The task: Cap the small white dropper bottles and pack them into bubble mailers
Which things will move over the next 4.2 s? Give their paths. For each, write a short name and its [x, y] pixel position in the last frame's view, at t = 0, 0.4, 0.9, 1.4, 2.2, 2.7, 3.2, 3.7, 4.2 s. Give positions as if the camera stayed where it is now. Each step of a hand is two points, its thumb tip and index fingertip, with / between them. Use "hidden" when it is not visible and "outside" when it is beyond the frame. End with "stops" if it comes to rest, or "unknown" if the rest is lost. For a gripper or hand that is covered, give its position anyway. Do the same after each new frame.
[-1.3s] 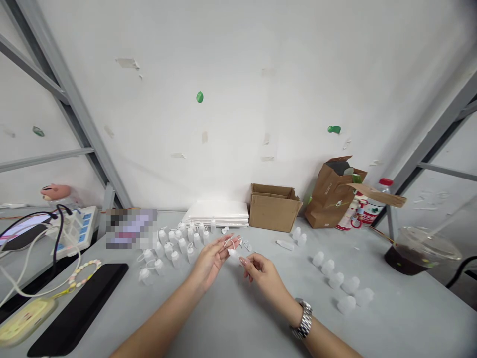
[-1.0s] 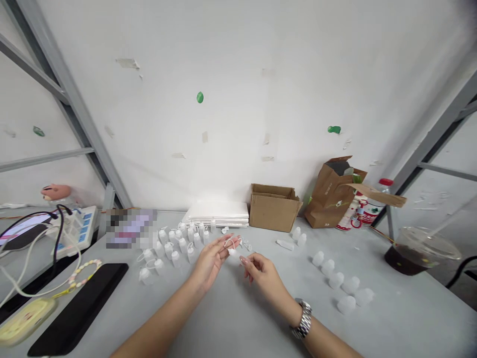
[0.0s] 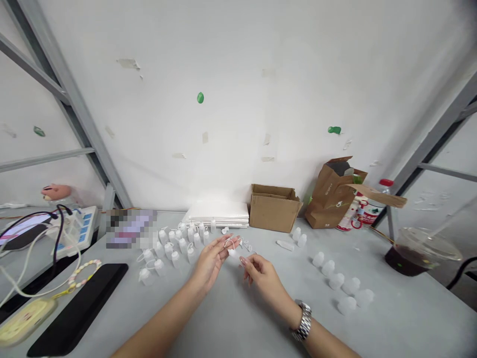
small white dropper bottle: [236, 256] [237, 256] [237, 255] [237, 255] [240, 255] [250, 234] [204, 248] stops
left hand: [226, 241]/[231, 236] [228, 240]/[232, 236] [227, 241]/[231, 236] [230, 241]/[233, 236] [234, 242]/[241, 244] [252, 287]/[261, 281] [251, 305]/[251, 302] [251, 309]/[260, 296] [257, 300]/[265, 276]
right hand: [241, 256]/[245, 270] [242, 257]/[246, 273] [242, 258]/[244, 273] [241, 258]/[245, 274] [241, 259]/[244, 270] [248, 238]/[252, 237] [203, 252]/[207, 255] [219, 254]/[221, 239] [289, 245]/[286, 247]

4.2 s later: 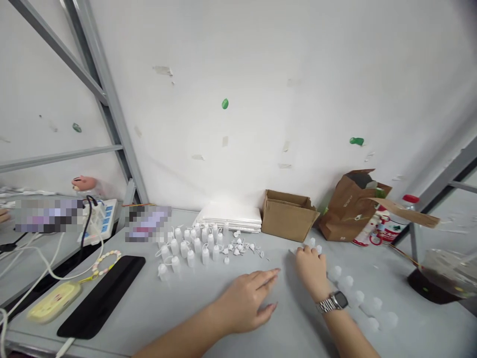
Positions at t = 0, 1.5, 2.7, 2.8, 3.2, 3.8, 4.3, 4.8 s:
small white dropper bottle: [300, 255] [258, 259] [255, 259] [255, 260] [257, 258] [256, 258] [260, 260] [260, 260]
left hand: [273, 308]/[282, 284] [245, 239]/[247, 241] [253, 246]/[256, 250] [253, 246]/[260, 253] [254, 248]/[258, 246] [253, 247]/[257, 246] [255, 253]/[263, 247] [257, 253]/[264, 248]
right hand: [303, 254]/[299, 257] [259, 264]/[259, 261] [254, 269]/[251, 261] [255, 269]/[251, 264] [258, 268]/[257, 264] [257, 263]/[252, 262] [259, 264]/[261, 267] [264, 266]/[261, 271]

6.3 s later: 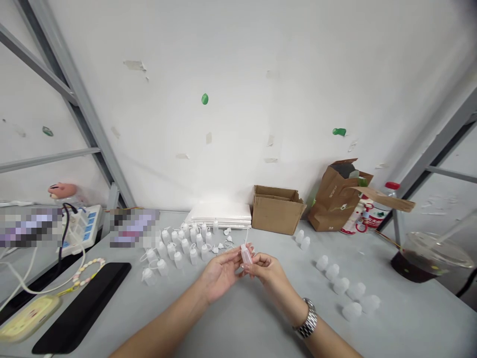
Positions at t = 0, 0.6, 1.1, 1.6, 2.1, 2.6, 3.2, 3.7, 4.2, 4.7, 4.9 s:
small white dropper bottle: [246, 257] [244, 255] [239, 252] [220, 237] [232, 244] [247, 256] [244, 257] stops
left hand: [240, 253]/[250, 245] [240, 249]/[246, 241] [242, 247]/[244, 243] [225, 234]/[221, 230] [241, 248]/[239, 242] [247, 263]/[249, 249] [240, 260]/[247, 251] [233, 256]/[244, 246] [236, 257]/[244, 246] [244, 261]/[246, 255] [243, 262]/[242, 261]
right hand: [243, 267]/[249, 268] [246, 264]/[245, 269] [248, 257]/[239, 263] [246, 250]/[241, 246] [253, 239]/[252, 239] [252, 257]/[250, 256] [252, 260]/[245, 261] [251, 259]/[244, 252] [251, 256]/[247, 257] stops

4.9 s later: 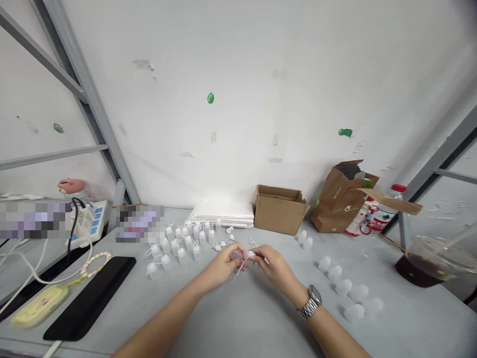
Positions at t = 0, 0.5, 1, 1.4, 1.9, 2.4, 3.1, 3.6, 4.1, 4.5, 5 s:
small white dropper bottle: [244, 255] [244, 257] [248, 257] [248, 258] [247, 257] [247, 256] [240, 246] [242, 250] [236, 258] stops
left hand: [245, 260]/[245, 259] [241, 261]/[246, 263] [244, 262]/[250, 258] [244, 260]/[249, 260] [241, 258]/[247, 256] [243, 259]/[246, 254] [240, 242]/[252, 243] [228, 230]/[246, 233] [223, 230]/[231, 229] [229, 233]/[239, 238] [231, 234]/[240, 240]
right hand: [253, 255]/[249, 256] [254, 257]/[251, 263] [255, 252]/[257, 266] [255, 256]/[253, 260] [251, 245]/[257, 270] [252, 248]/[255, 263] [247, 257]/[238, 255] [247, 256]/[242, 264] [241, 260]/[239, 272] [243, 261]/[245, 272] [242, 262]/[245, 272]

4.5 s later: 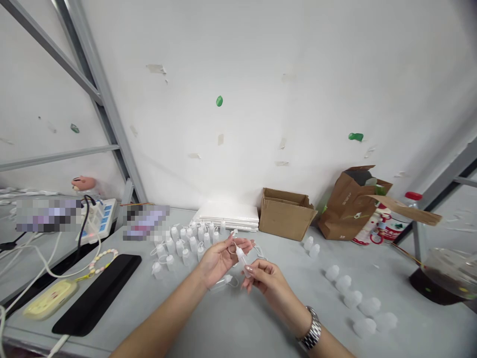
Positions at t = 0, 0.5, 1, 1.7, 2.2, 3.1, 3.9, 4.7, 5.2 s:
small white dropper bottle: [242, 260] [242, 260] [243, 260] [243, 260] [268, 237] [214, 249] hidden hidden hidden
clear plastic cap tether: [224, 280] [224, 280] [224, 280] [224, 280] [224, 280] [224, 280] hidden [248, 258] [250, 224]
left hand: [234, 236]/[245, 241] [236, 237]/[245, 244] [239, 243]/[248, 249] [241, 240]/[250, 247] [252, 282]/[255, 252] [254, 301]/[263, 269] [240, 274]/[228, 265] [246, 261]/[243, 265] [248, 269]/[239, 247]
right hand: [248, 266]/[250, 277] [247, 267]/[250, 277] [246, 267]/[252, 279] [246, 267]/[250, 277] [268, 242]/[266, 241] [212, 252]/[214, 253] [270, 246]/[265, 245] [251, 251]/[250, 255] [247, 218]/[248, 226]

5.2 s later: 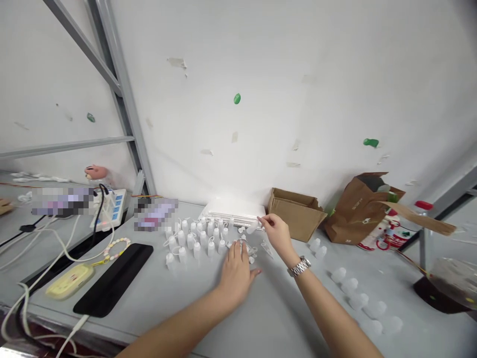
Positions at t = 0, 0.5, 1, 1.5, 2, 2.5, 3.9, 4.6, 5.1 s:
small white dropper bottle: [320, 253] [320, 253] [320, 253] [321, 252] [306, 252] [277, 250] [258, 252] [258, 252] [261, 250]
clear plastic cap tether: [259, 222] [231, 227] hidden hidden hidden hidden hidden hidden hidden
left hand: [256, 265]/[247, 244] [260, 271]/[246, 247] [266, 273]/[260, 251] [261, 268]/[255, 247] [245, 264]/[245, 254] [247, 258]/[247, 250] [256, 241]/[254, 239] [256, 241]/[260, 241] [257, 245]/[264, 239]
right hand: [259, 216]/[259, 224] [232, 221]/[232, 228] [255, 221]/[253, 221] [326, 238]/[335, 241] [305, 244]/[307, 251] [275, 248]/[278, 251] [255, 256]/[255, 262] [255, 256]/[253, 261] [264, 257]/[261, 253]

